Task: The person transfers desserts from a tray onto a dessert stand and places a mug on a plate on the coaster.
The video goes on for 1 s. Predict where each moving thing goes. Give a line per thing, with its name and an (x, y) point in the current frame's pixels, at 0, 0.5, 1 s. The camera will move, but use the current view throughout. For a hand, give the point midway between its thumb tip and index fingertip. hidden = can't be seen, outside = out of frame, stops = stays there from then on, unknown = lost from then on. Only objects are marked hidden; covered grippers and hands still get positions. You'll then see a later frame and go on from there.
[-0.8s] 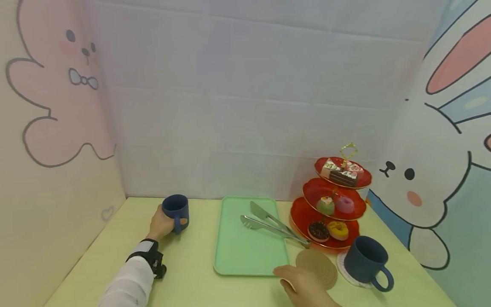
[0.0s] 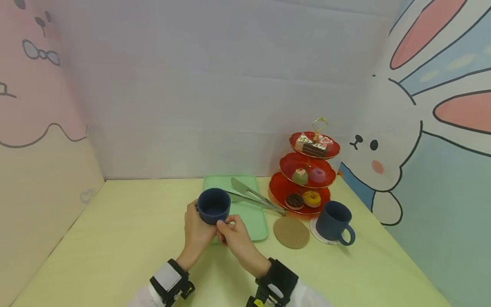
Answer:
dark blue mug: (214, 207) (279, 214) (297, 221)
left hand: (212, 210) (245, 231) (233, 243)
right hand: (222, 221) (290, 223) (310, 228)

